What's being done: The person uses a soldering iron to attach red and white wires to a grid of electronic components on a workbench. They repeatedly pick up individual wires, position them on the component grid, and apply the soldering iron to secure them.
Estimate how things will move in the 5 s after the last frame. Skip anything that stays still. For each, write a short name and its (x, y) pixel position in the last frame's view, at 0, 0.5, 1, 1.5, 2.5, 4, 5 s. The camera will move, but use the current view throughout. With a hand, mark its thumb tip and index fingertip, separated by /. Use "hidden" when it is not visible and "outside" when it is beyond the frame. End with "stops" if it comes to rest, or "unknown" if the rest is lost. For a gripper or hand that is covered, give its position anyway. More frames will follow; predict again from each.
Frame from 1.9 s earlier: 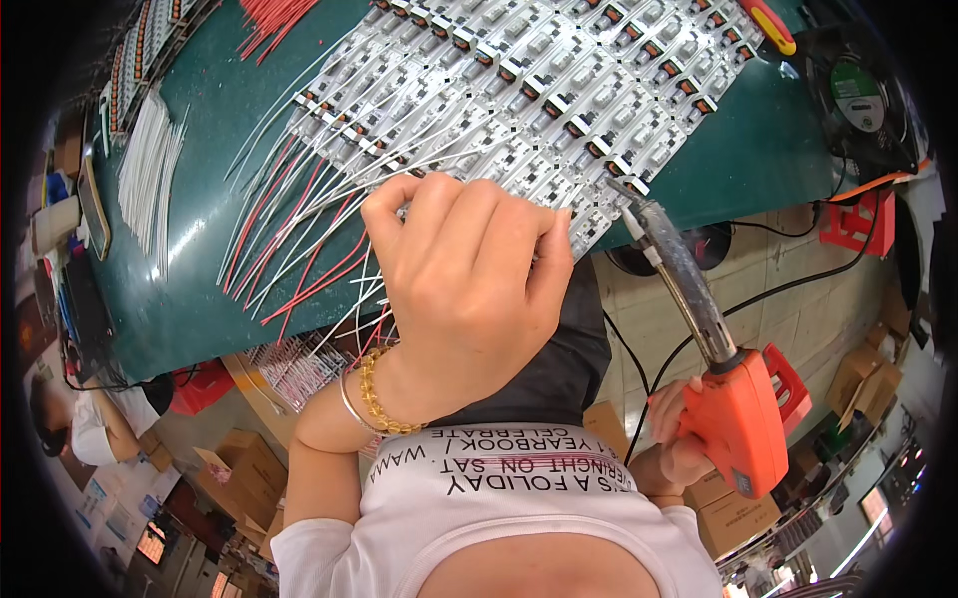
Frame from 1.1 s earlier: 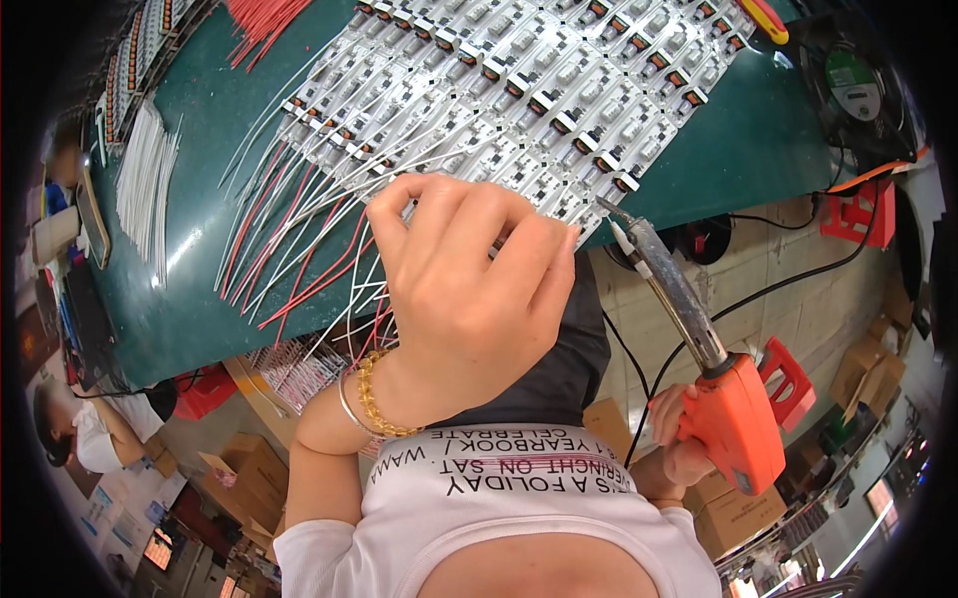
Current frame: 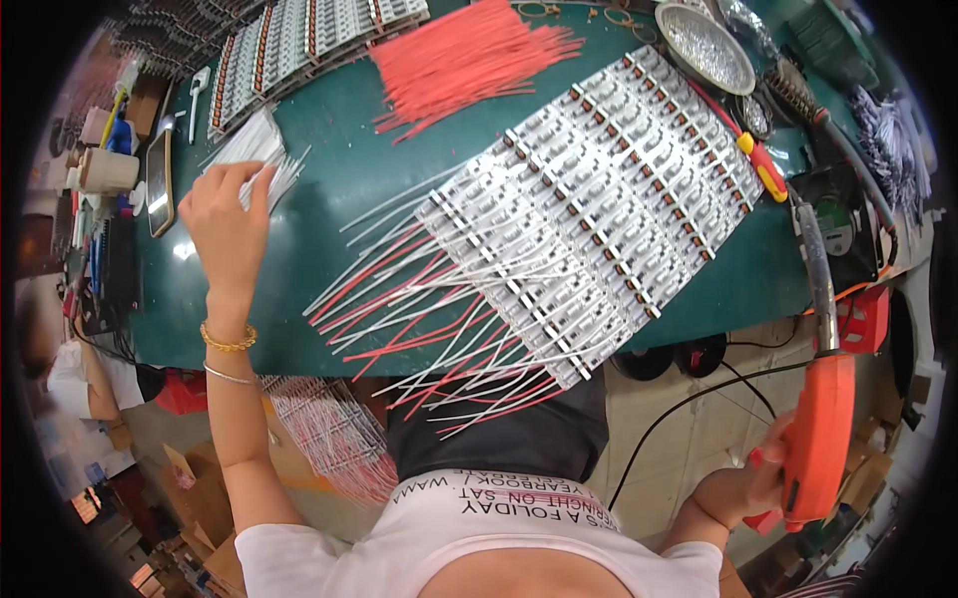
orange soldering gun: (826, 381) (783, 327) (744, 318) (727, 309) (692, 284) (699, 305) (696, 334)
small bunch of white wires: (284, 178) (270, 205) stops
small bunch of red wires: hidden hidden (429, 86) (422, 157) (478, 173) (483, 193) (495, 209)
left hand: (268, 170)/(258, 166) (513, 48)/(496, 45) (445, 80)/(434, 81) (459, 150)/(445, 152) (486, 178)/(465, 184) (491, 191)/(477, 196) (501, 209)/(486, 217)
right hand: (783, 431)/(792, 419) (736, 402)/(750, 369) (721, 369)/(714, 334) (678, 406)/(696, 315) (679, 385)/(673, 316) (667, 402)/(672, 325) (645, 418)/(670, 352)

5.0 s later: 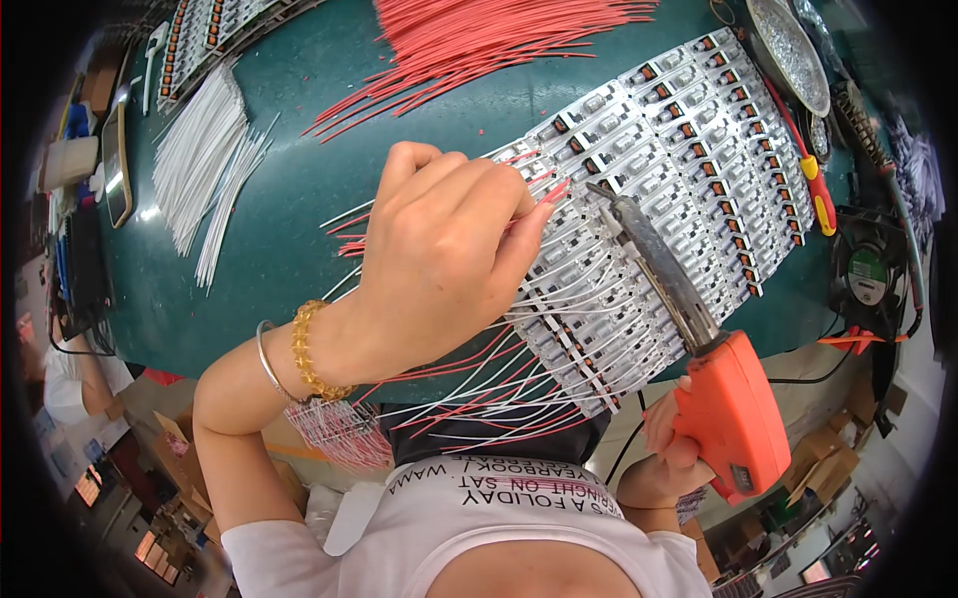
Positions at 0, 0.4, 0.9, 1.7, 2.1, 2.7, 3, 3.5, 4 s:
orange soldering gun: (720, 360) (737, 365) (719, 376) (723, 375) (730, 402) (713, 397) (722, 399) (716, 408) (729, 413)
small bunch of red wires: (524, 211) (527, 186) (562, 222) (564, 220) (574, 251) (574, 246) (574, 246) (581, 261) (581, 268)
left hand: (530, 209)/(513, 223) (517, 180)/(509, 195) (552, 222)/(539, 242) (553, 220)/(545, 238) (558, 251)/(551, 268) (561, 245)/(555, 266) (559, 245)/(552, 265) (568, 258)/(558, 278) (550, 277)/(554, 276)
right hand: (660, 447)/(687, 367) (687, 462)/(697, 369) (677, 470)/(690, 382) (692, 462)/(689, 365) (688, 481)/(690, 395) (664, 461)/(651, 438) (672, 482)/(682, 397) (675, 470)/(650, 459) (681, 500)/(688, 400)

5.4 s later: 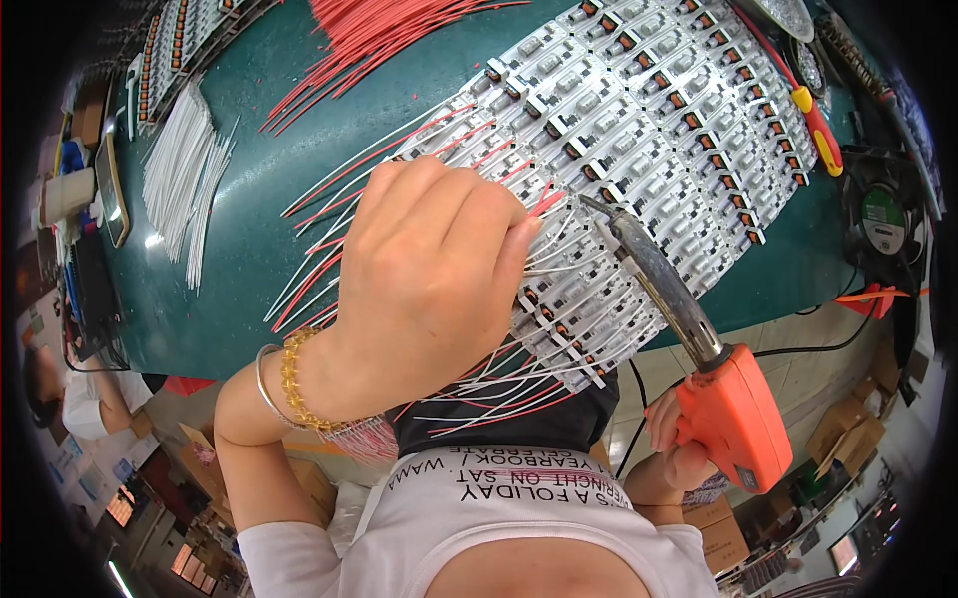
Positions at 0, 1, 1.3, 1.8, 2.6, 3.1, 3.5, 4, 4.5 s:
orange soldering gun: (721, 374) (738, 378) (754, 382) (770, 378) (727, 378) (728, 385) (735, 381) (732, 400) (732, 399)
small bunch of red wires: (536, 212) (495, 206) (371, 210) (273, 133) (539, 214) (548, 215) (546, 219) (574, 230) (573, 231)
single white wire: hidden hidden (317, 235) (230, 189) (258, 185) stops
left hand: (511, 223)/(512, 227) (472, 217)/(465, 213) (269, 230)/(260, 230) (274, 144)/(268, 147) (521, 221)/(512, 237) (525, 224)/(517, 234) (525, 225)/(522, 227) (543, 236)/(540, 247) (544, 238)/(543, 250)
right hand: (691, 456)/(664, 444) (707, 467)/(699, 361) (707, 479)/(710, 365) (731, 467)/(729, 367) (684, 467)/(674, 411) (681, 468)/(662, 440) (684, 474)/(697, 374) (692, 479)/(679, 425) (689, 472)/(666, 451)

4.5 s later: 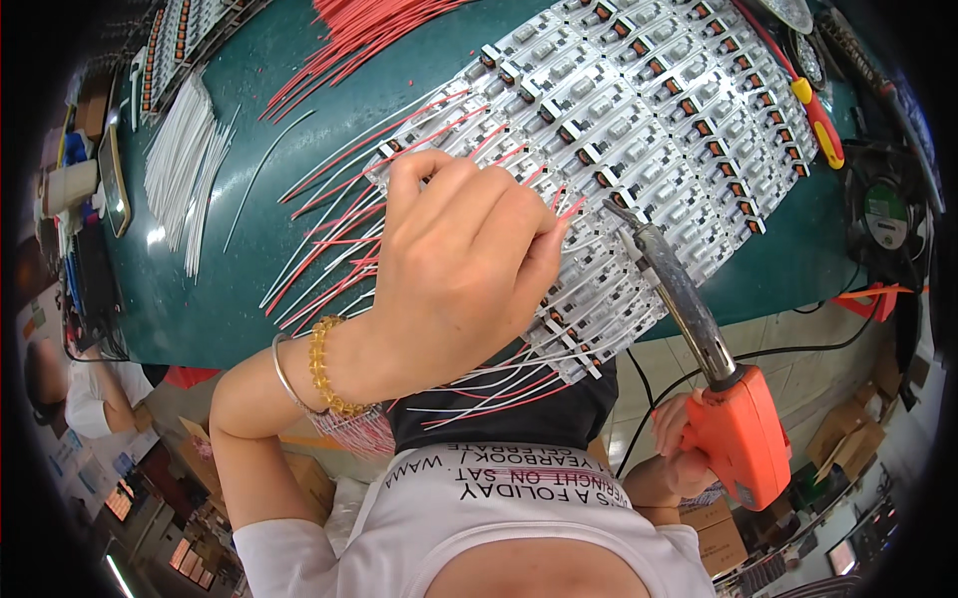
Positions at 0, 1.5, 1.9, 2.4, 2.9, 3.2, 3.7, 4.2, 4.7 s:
orange soldering gun: (730, 393) (745, 400) (748, 377) (750, 368) (753, 371) (755, 408) (720, 406) (725, 410) (744, 427)
small bunch of red wires: (564, 217) (573, 239) hidden hidden hidden hidden hidden hidden hidden
small bunch of red wires: hidden hidden hidden outside outside (568, 252) (579, 260) (573, 261) (594, 281)
left hand: (535, 224)/(533, 235) (553, 239)/(545, 248) outside outside outside (555, 253)/(533, 263) (560, 273)/(546, 285) (552, 271)/(542, 283) (571, 296)/(563, 311)
right hand: (686, 468)/(664, 447) (691, 490)/(701, 383) (703, 460)/(715, 365) (709, 447)/(714, 358) (712, 452)/(715, 360) (707, 487)/(714, 386) (685, 478)/(658, 447) (684, 481)/(664, 454) (692, 507)/(706, 407)

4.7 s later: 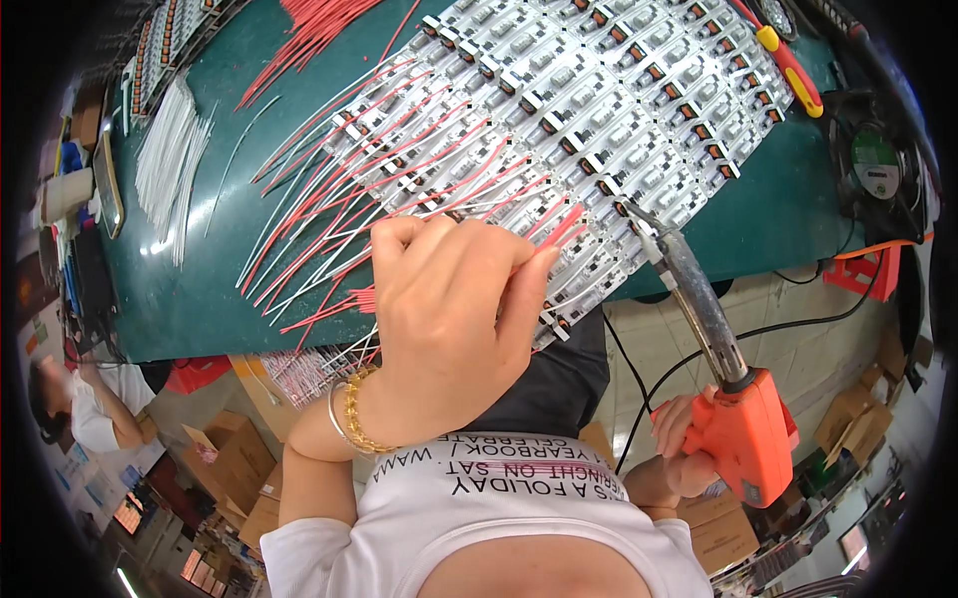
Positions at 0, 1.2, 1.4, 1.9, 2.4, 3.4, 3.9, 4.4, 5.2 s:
orange soldering gun: (741, 396) (738, 403) (721, 401) (723, 408) (749, 417) (730, 416) (735, 425) (730, 426) (830, 313)
small bunch of red wires: (551, 239) (567, 248) (570, 256) (570, 255) (575, 270) (582, 267) (600, 282) (599, 282) outside
left hand: (529, 257)/(519, 271) (543, 261)/(532, 275) (553, 263)/(549, 278) (549, 265)/(547, 280) (547, 280)/(539, 291) (563, 274)/(558, 296) (572, 288)/(574, 299) (572, 288)/(573, 299) (429, 4)/(412, 24)
right hand: (690, 487)/(697, 377) (695, 491)/(696, 380) (688, 479)/(668, 444) (670, 481)/(667, 447) (710, 488)/(713, 393) (681, 482)/(673, 460) (697, 500)/(689, 438) (681, 488)/(676, 463) (758, 373)/(742, 343)

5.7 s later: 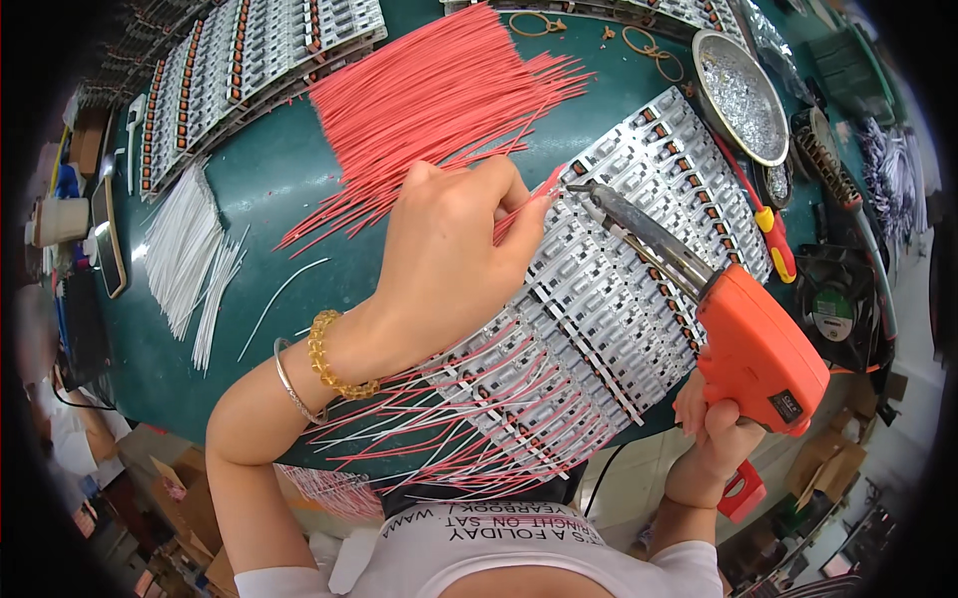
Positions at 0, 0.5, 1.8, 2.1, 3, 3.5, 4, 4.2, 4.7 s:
orange soldering gun: (721, 296) (737, 308) (705, 274) (710, 287) (838, 312) (731, 314) (737, 327) (735, 326) (710, 304)
small bunch of red wires: (524, 208) (533, 203) (522, 201) (525, 199) (540, 209) (549, 211) stops
left hand: (541, 210)/(511, 222) (547, 207)/(516, 219) (536, 197)/(506, 208) (539, 198)/(509, 208) (556, 215)/(531, 225) stops
right hand: (702, 407)/(715, 340) (716, 415)/(722, 341) (680, 393)/(704, 337) (693, 393)/(720, 334) (805, 409)/(797, 330) (729, 425)/(712, 351) (719, 433)/(718, 355) (721, 435)/(716, 351) (680, 405)/(701, 359)

